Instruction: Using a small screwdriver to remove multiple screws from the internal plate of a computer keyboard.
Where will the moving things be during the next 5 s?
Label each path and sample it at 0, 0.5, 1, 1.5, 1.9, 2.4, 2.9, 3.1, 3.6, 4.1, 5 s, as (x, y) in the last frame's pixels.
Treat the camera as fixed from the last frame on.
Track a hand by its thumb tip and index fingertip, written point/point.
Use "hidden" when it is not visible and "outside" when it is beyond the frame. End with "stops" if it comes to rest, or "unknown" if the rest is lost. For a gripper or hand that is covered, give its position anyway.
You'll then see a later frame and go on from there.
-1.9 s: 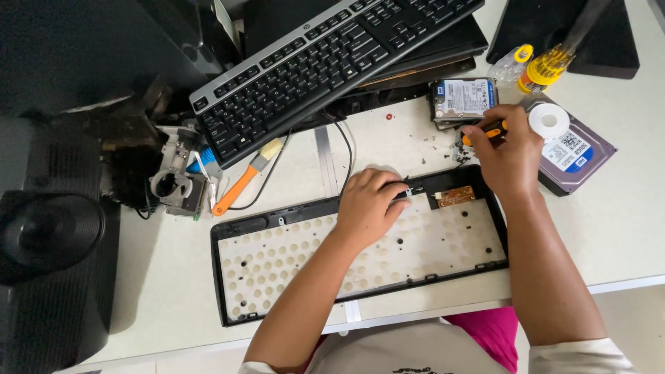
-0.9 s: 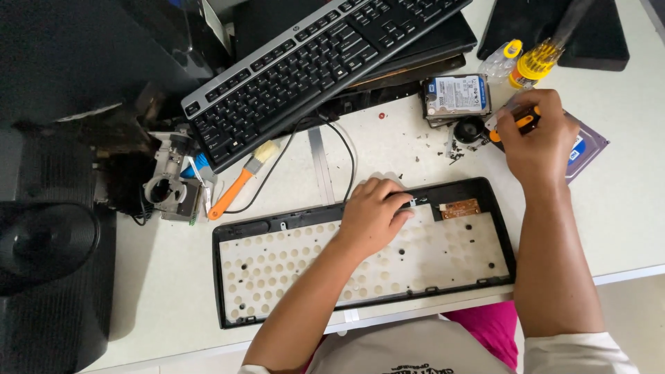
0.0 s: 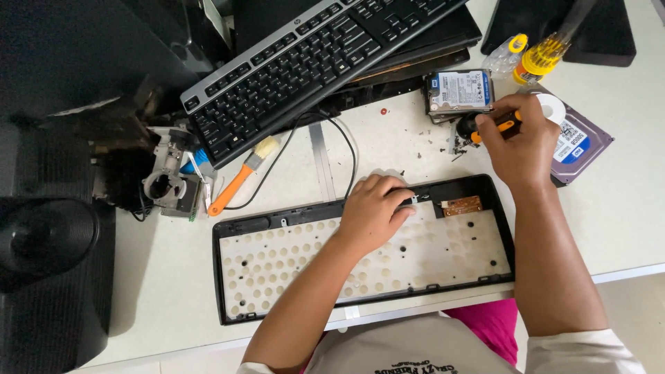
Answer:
orange and black screwdriver: (497, 126) (461, 144) (441, 154) (447, 153) (473, 136) (482, 129) (473, 138) (468, 142) (473, 143) (447, 161) (449, 159)
left hand: (413, 210)/(412, 195) (409, 198)/(405, 174) (399, 193)/(403, 174) (395, 187)/(396, 182) (390, 186)/(396, 168) (392, 189)/(399, 174) (393, 190)/(400, 177) (395, 188)/(400, 179) (396, 190)/(401, 179) (402, 203)/(409, 194) (408, 203)/(410, 194)
right hand: (484, 116)/(497, 107) (451, 137)/(464, 121) (431, 158)/(439, 139) (441, 155)/(448, 136) (462, 126)/(477, 114) (469, 122)/(484, 110) (461, 129)/(473, 116) (455, 136)/(463, 123) (466, 132)/(473, 120) (436, 158)/(439, 141) (437, 157)/(442, 141)

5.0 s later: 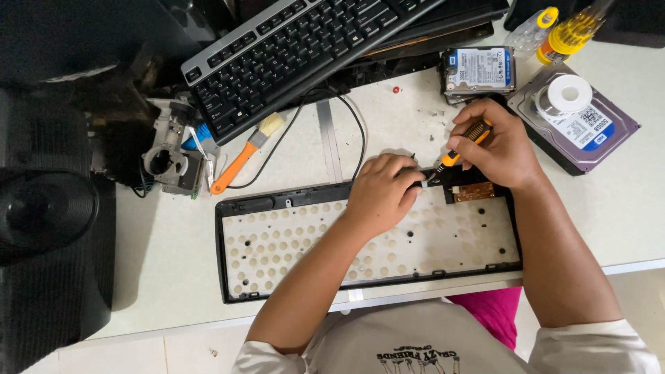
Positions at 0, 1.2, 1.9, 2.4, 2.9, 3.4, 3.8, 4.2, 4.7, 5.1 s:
orange and black screwdriver: (464, 142) (462, 145) (458, 150) (441, 172) (439, 179) (436, 179) (438, 179) (438, 172) (439, 169) (451, 158)
right hand: (451, 140)/(458, 122) (448, 144)/(454, 126) (438, 160)/(455, 121) (438, 186)/(428, 164) (459, 181)/(430, 168) (447, 182)/(430, 168) (441, 192)/(431, 166) (443, 184)/(432, 153) (430, 182)/(434, 159) (438, 171)/(459, 140)

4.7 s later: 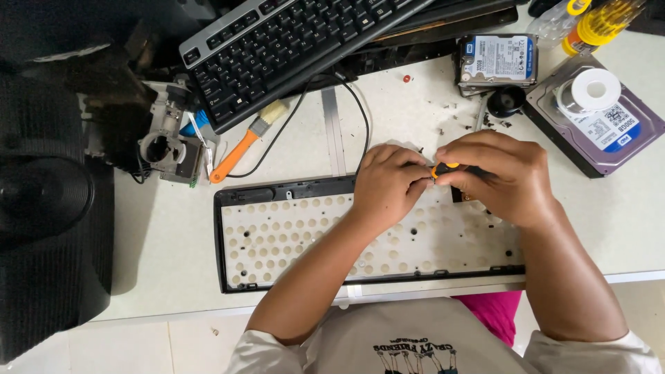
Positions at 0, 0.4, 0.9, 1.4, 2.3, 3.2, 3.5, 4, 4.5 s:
orange and black screwdriver: (447, 168) (460, 156) (541, 113) (521, 102) (467, 151) (461, 155) (451, 175) (453, 161) (456, 150)
right hand: (437, 182)/(443, 157) (446, 169)/(470, 137) (546, 108)/(571, 86) (529, 92)/(548, 74) (460, 150)/(465, 126) (459, 154)/(459, 133) (446, 183)/(440, 162) (468, 156)/(450, 149) (472, 147)/(461, 130)

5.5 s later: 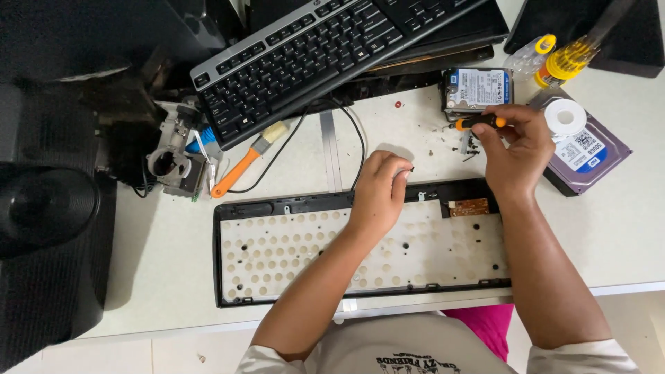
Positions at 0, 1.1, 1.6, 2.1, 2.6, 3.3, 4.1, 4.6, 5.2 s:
left hand: (402, 171)/(408, 167) (403, 177)/(411, 159) (403, 176)/(413, 159) (405, 180)/(417, 162) (404, 187)/(416, 182) (413, 197)/(415, 188) stops
right hand: (476, 123)/(500, 113) (495, 117)/(511, 113) (447, 129)/(452, 136) (450, 138)/(448, 144) (438, 186)/(449, 188) (428, 192)/(431, 194) stops

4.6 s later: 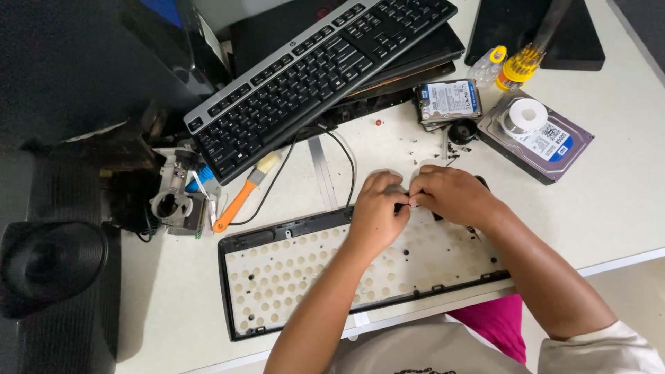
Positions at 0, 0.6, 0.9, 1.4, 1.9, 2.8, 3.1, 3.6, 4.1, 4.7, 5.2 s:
orange and black screwdriver: hidden hidden hidden (475, 179) (458, 185) (435, 185) (433, 187) (427, 191) stops
right hand: (417, 199)/(421, 201) (418, 198)/(422, 200) (419, 198)/(421, 196) (491, 124)/(479, 140) (457, 179)/(462, 167) (429, 180)/(431, 170) (426, 181)/(427, 171) (427, 194)/(412, 175) (420, 198)/(416, 185) (421, 195)/(418, 182) (432, 193)/(416, 179)

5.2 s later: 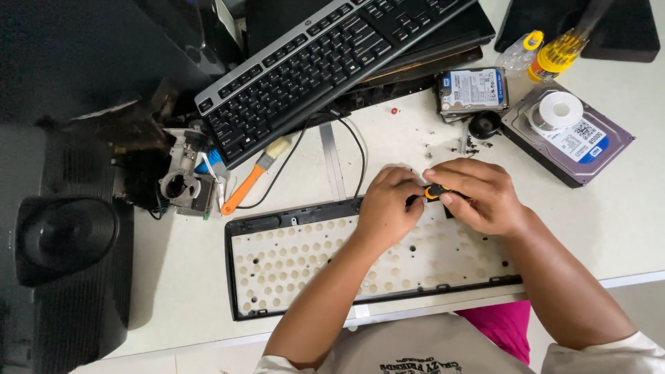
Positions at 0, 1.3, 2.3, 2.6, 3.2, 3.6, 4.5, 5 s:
orange and black screwdriver: (436, 191) (434, 189) (428, 195) (433, 195) (433, 197) (429, 205) (441, 185) (440, 185)
right hand: (442, 191)/(427, 174) (435, 198)/(434, 184) (438, 199)/(421, 195) (424, 202)/(425, 187) (433, 204)/(434, 192) (422, 220)/(426, 207) (432, 192)/(434, 170) (431, 190)/(436, 170)

